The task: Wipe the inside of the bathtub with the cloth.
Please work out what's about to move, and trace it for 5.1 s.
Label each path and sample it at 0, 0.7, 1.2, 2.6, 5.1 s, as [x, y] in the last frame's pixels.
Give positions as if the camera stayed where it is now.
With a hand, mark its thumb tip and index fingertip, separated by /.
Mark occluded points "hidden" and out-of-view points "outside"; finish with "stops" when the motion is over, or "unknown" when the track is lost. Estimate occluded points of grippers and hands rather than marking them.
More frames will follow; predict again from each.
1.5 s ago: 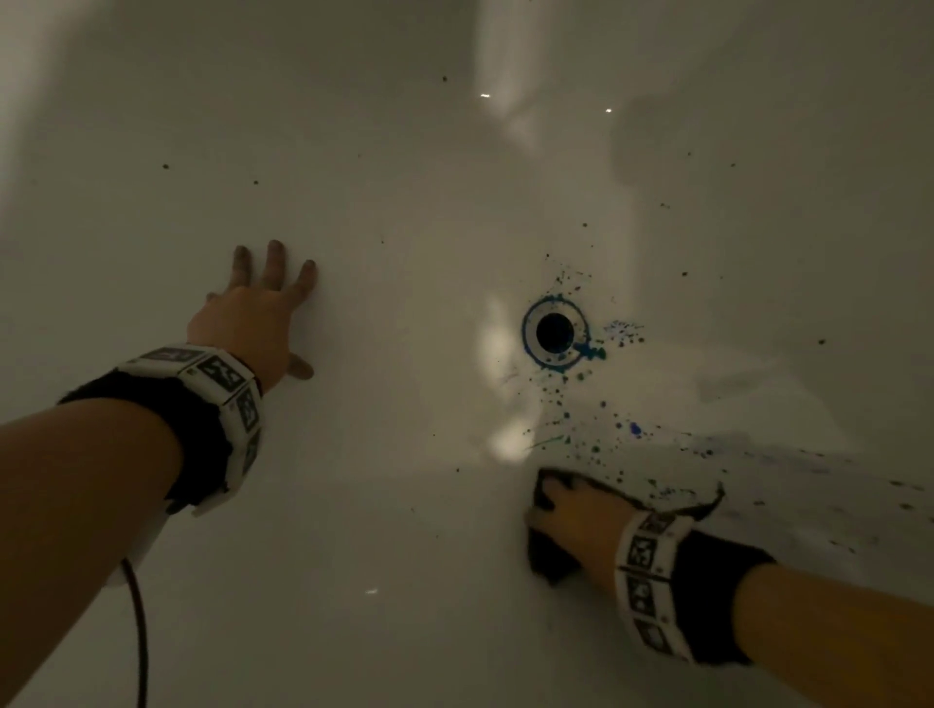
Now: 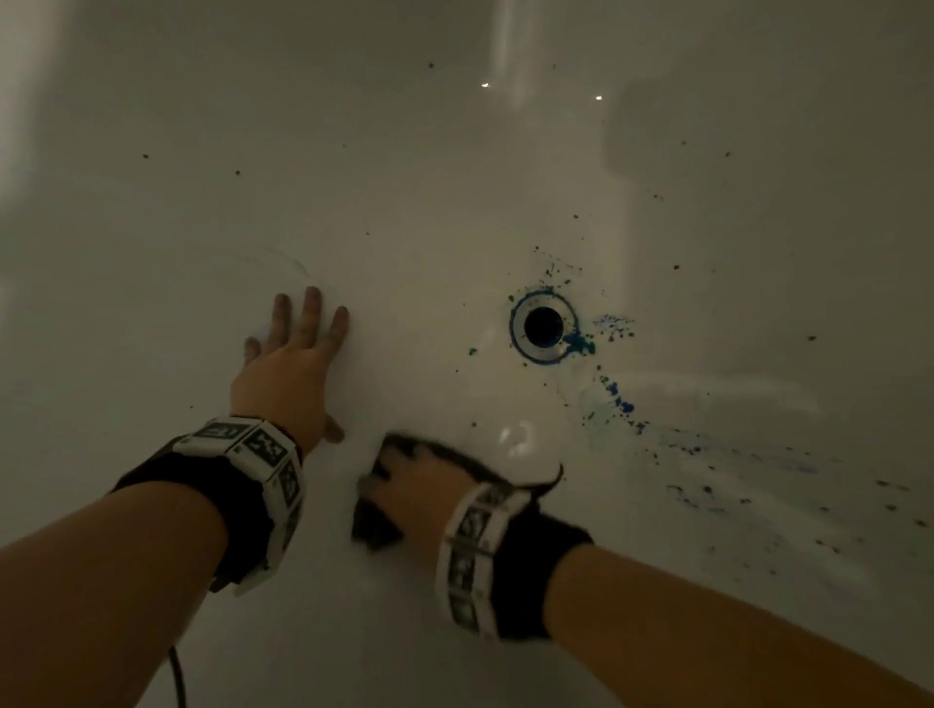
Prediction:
dark grey cloth: [409, 482] [646, 423] outside hidden outside
left hand: [341, 431]/[341, 301] [751, 447]/[633, 376] outside unknown
right hand: [382, 505]/[371, 475] [642, 390]/[704, 325] unknown

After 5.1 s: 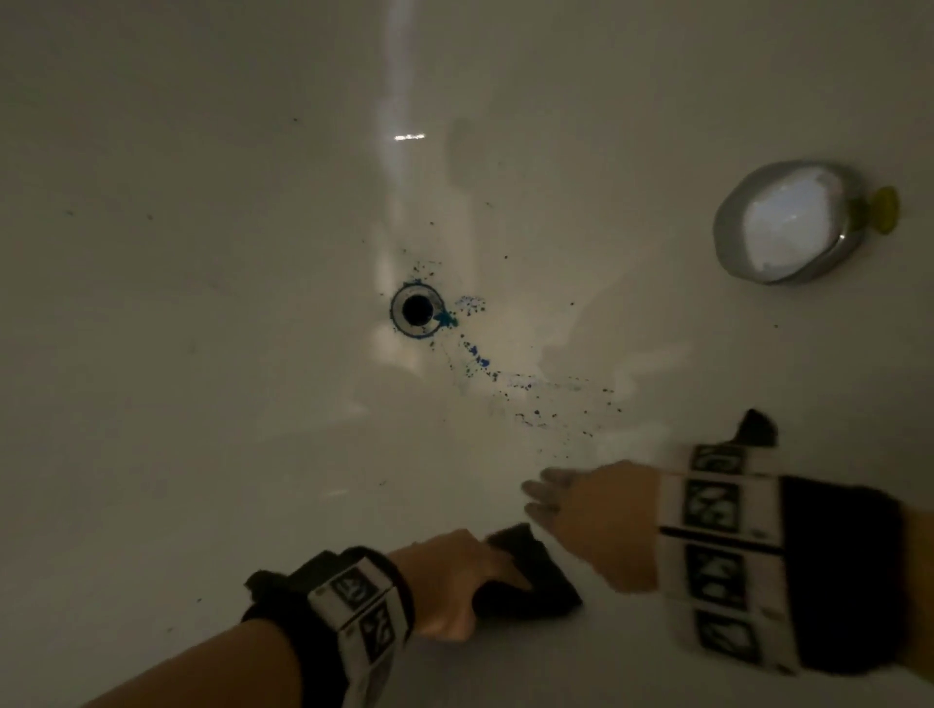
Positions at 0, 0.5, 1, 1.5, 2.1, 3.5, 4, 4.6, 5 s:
dark grey cloth: [525, 577] [398, 617] [557, 485] [561, 412] [472, 377] [397, 255] [452, 280] [424, 320] [466, 152]
left hand: [465, 611]/[534, 588] [316, 570]/[373, 548] [288, 608]/[312, 578] [262, 413]/[293, 359] [267, 392]/[298, 353] [263, 379]/[267, 288] [267, 378]/[269, 288] [263, 375]/[268, 287] [259, 369]/[270, 288]
right hand: [575, 547]/[529, 507] [447, 620]/[404, 598] [528, 539]/[544, 505] [538, 435]/[540, 414] [434, 388]/[465, 386] [389, 251]/[390, 217] [455, 298]/[454, 251] [427, 327]/[460, 311] [475, 184]/[485, 114]

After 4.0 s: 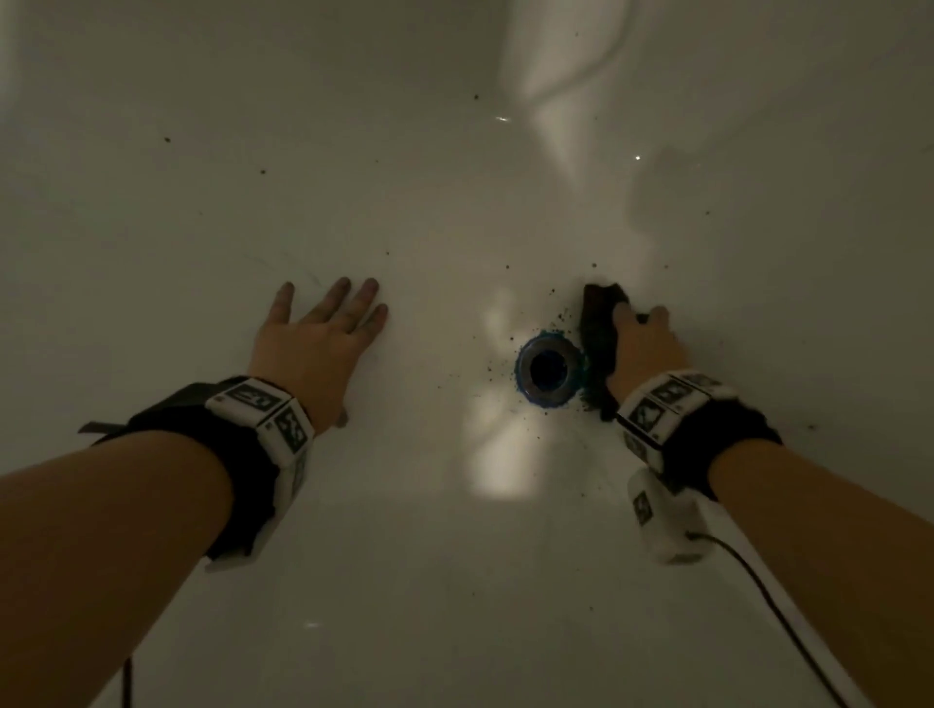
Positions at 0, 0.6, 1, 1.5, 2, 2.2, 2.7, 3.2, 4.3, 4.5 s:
dark grey cloth: [603, 347] [550, 388] [677, 192] [594, 286] [567, 320] [561, 288] [141, 303] [482, 310] [433, 373] hidden
left hand: [342, 419]/[380, 302] [339, 415]/[380, 300] [336, 405]/[382, 303] [335, 399]/[379, 293] [341, 401]/[385, 298] [278, 335]/[286, 240] [84, 370]/[16, 259] [98, 412]/[8, 259] [71, 396]/[35, 265] unknown
right hand: [604, 372]/[613, 311] [557, 400]/[597, 387] [678, 235]/[718, 151] [612, 301]/[614, 252] [615, 336]/[616, 296] [578, 300]/[587, 251] [50, 364]/[22, 281] [440, 359]/[469, 290] [432, 436]/[423, 353] unknown

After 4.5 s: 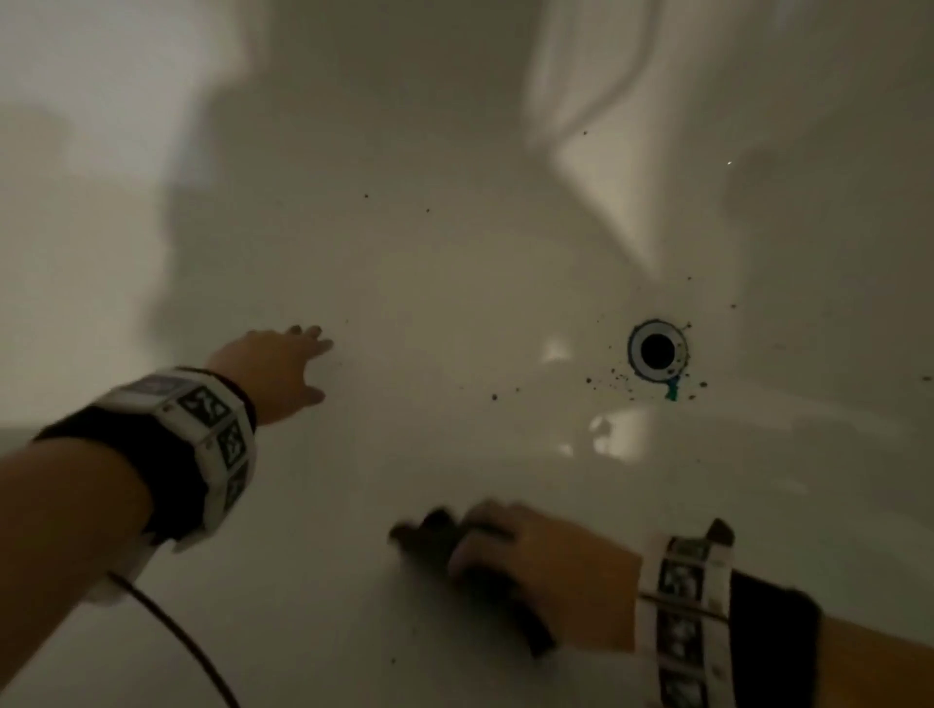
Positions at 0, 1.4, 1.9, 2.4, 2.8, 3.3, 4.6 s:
dark grey cloth: hidden hidden [537, 371] [478, 461] [595, 423] [644, 368] [670, 350]

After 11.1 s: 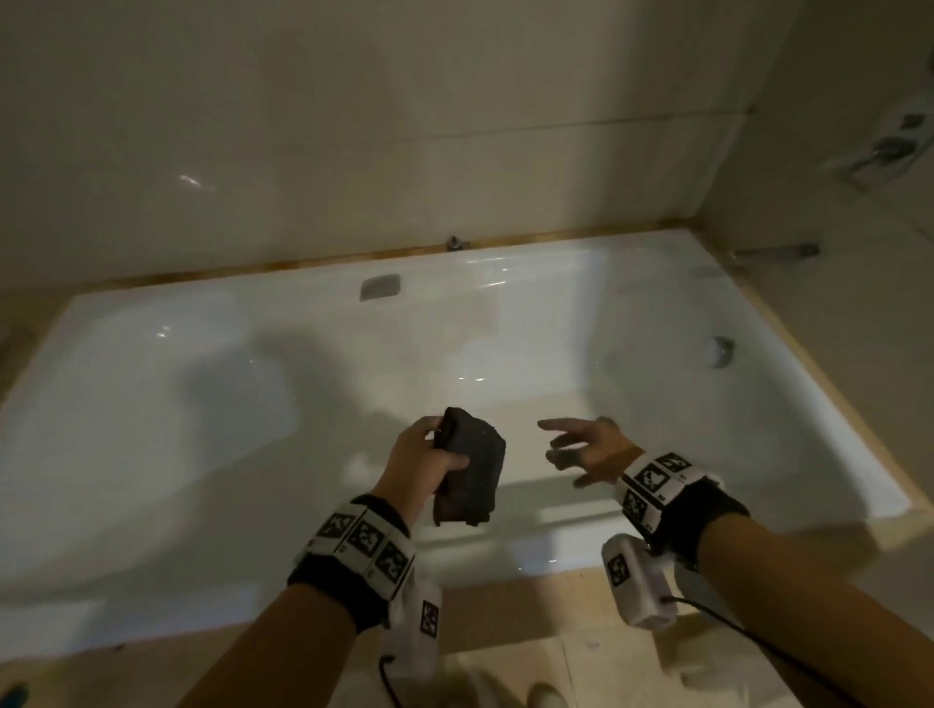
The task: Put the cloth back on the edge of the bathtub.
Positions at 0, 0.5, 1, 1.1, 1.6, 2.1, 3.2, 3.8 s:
dark grey cloth: [468, 466] [511, 569] [500, 588] [500, 588] [500, 588] hidden hidden hidden
left hand: [466, 463]/[463, 427] [483, 574]/[471, 544] [452, 557]/[457, 536] [440, 521]/[451, 503] [59, 466]/[97, 431] outside outside outside
right hand: [547, 454]/[536, 426] [552, 554]/[526, 525] [543, 554]/[529, 531] [540, 527]/[530, 506] [258, 413]/[269, 408] outside outside outside

